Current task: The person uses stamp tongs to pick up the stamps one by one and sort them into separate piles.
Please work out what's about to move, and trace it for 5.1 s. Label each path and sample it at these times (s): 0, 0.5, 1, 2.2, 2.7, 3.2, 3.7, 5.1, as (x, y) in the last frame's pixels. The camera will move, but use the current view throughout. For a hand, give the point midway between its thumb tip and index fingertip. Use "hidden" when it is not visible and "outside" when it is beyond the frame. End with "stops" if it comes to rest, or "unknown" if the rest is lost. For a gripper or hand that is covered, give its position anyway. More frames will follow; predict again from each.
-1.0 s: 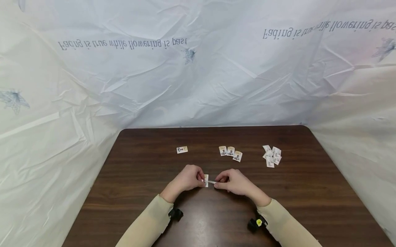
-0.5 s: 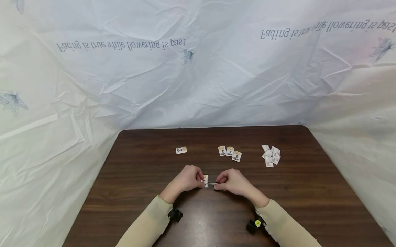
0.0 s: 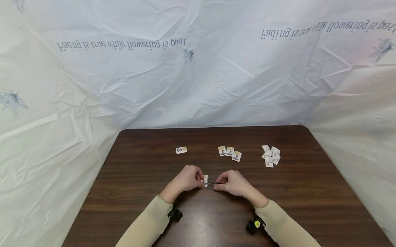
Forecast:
metal stamp tongs: (213, 183) (213, 184) (213, 184) (220, 177) (229, 167) (234, 164) stops
orange and white portrait stamp: (205, 181) (205, 181) (205, 181) (210, 172) (220, 163) (226, 160) stops
left hand: (204, 185) (204, 185) (204, 186) (201, 177) (189, 164) (182, 152) (178, 147) (178, 149)
right hand: (216, 188) (216, 189) (216, 190) (223, 181) (233, 172) (238, 168) (240, 168) (241, 168)

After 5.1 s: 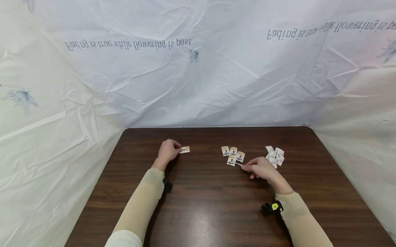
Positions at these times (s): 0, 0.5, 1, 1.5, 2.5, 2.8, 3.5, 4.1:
metal stamp tongs: (240, 165) (242, 164) (244, 164) (244, 163) (200, 156) (195, 154) stops
right hand: (245, 169) (247, 169) (249, 169) (248, 168) (202, 160) (197, 158) (193, 156) (193, 156)

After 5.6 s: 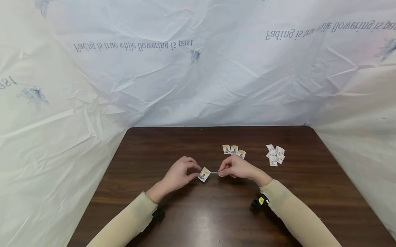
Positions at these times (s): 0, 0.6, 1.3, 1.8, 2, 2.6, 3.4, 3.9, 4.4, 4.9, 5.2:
metal stamp tongs: (215, 172) (217, 176) (216, 176) (216, 180) (216, 179) (216, 179) (217, 178) (227, 164) (233, 157) stops
orange and white portrait stamp: (204, 174) (207, 179) (208, 178) (208, 177) (208, 177) (208, 176) (209, 174) (220, 161) (226, 155) stops
left hand: (201, 174) (207, 181) (208, 180) (208, 181) (208, 181) (208, 180) (206, 176) (204, 174) (204, 173) stops
right hand: (221, 176) (223, 180) (220, 180) (219, 184) (219, 184) (220, 184) (221, 182) (232, 169) (236, 162) stops

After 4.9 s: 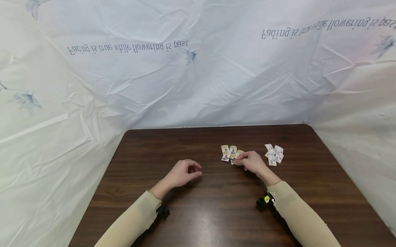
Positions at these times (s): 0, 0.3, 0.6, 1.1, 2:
metal stamp tongs: (233, 159) (234, 160) (234, 161) (239, 161) (264, 157)
left hand: (202, 173) (202, 172) (201, 172) (197, 169) (169, 165)
right hand: (237, 163) (237, 164) (238, 165) (242, 165) (269, 163)

